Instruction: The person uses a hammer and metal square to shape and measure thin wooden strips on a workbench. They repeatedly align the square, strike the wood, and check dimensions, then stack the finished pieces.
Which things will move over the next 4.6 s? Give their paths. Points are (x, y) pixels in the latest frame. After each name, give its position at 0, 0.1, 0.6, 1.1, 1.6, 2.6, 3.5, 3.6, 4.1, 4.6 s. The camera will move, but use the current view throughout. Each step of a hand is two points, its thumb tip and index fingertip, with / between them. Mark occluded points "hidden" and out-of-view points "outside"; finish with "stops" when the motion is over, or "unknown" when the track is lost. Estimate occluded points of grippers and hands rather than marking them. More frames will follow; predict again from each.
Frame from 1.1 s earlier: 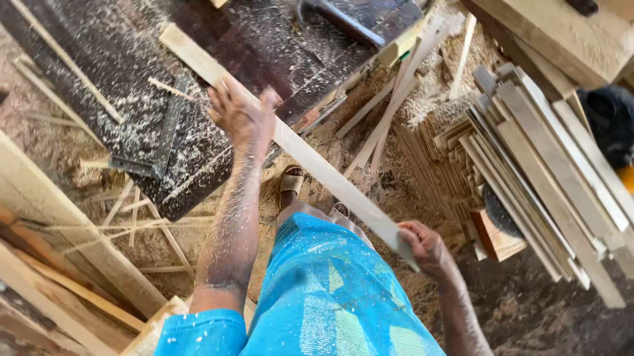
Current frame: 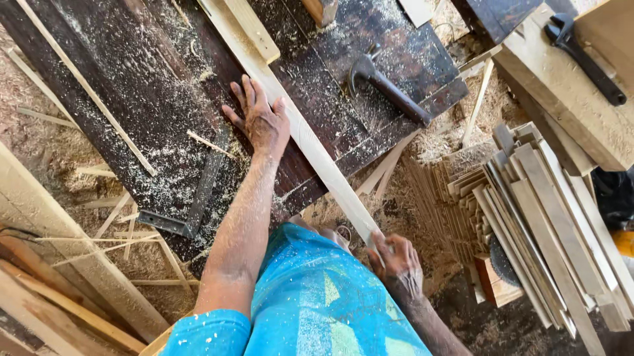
long pale wooden strip: (295, 124) (286, 110) (272, 92) (233, 35) (322, 165) (324, 197) (289, 112) (283, 100) (259, 66) (285, 102)
left hand: (281, 102)/(251, 81) (274, 88)/(242, 67) (247, 4)/outside (214, 19)/outside (335, 219)/(361, 187) (303, 176)/(275, 149) (263, 74)/(235, 55) (264, 71)/(234, 54) (283, 88)/(249, 68) (310, 138)/(273, 114)
right hand: (370, 253)/(376, 230) (363, 244)/(369, 221) (321, 180)/(323, 162) (269, 80)/(274, 78) (375, 267)/(387, 243) (405, 332)/(419, 309) (363, 238)/(371, 213) (357, 230)/(364, 204) (313, 167)/(318, 145) (350, 220)/(350, 198)

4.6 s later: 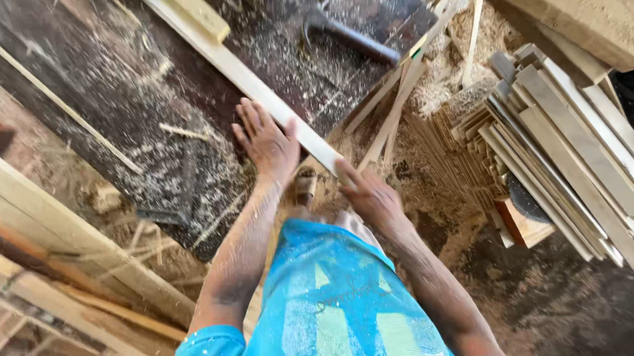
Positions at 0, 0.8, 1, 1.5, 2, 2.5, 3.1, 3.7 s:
long pale wooden strip: (250, 83) (414, 173) (437, 119) hidden hidden hidden hidden hidden
bundle of wooden slats: (540, 192) (540, 192) (540, 192) (540, 192) (540, 192) (542, 197) (545, 193) (421, 79)
left hand: (285, 115)/(242, 99) (235, 175)/(221, 162) unknown
right hand: (344, 190)/(340, 167) (409, 268)/(411, 278) (405, 203)/(419, 207) (481, 190)/(502, 180) (525, 213)/(558, 194) (529, 216)/(553, 200) (526, 225)/(543, 208) (472, 151)/(483, 124)

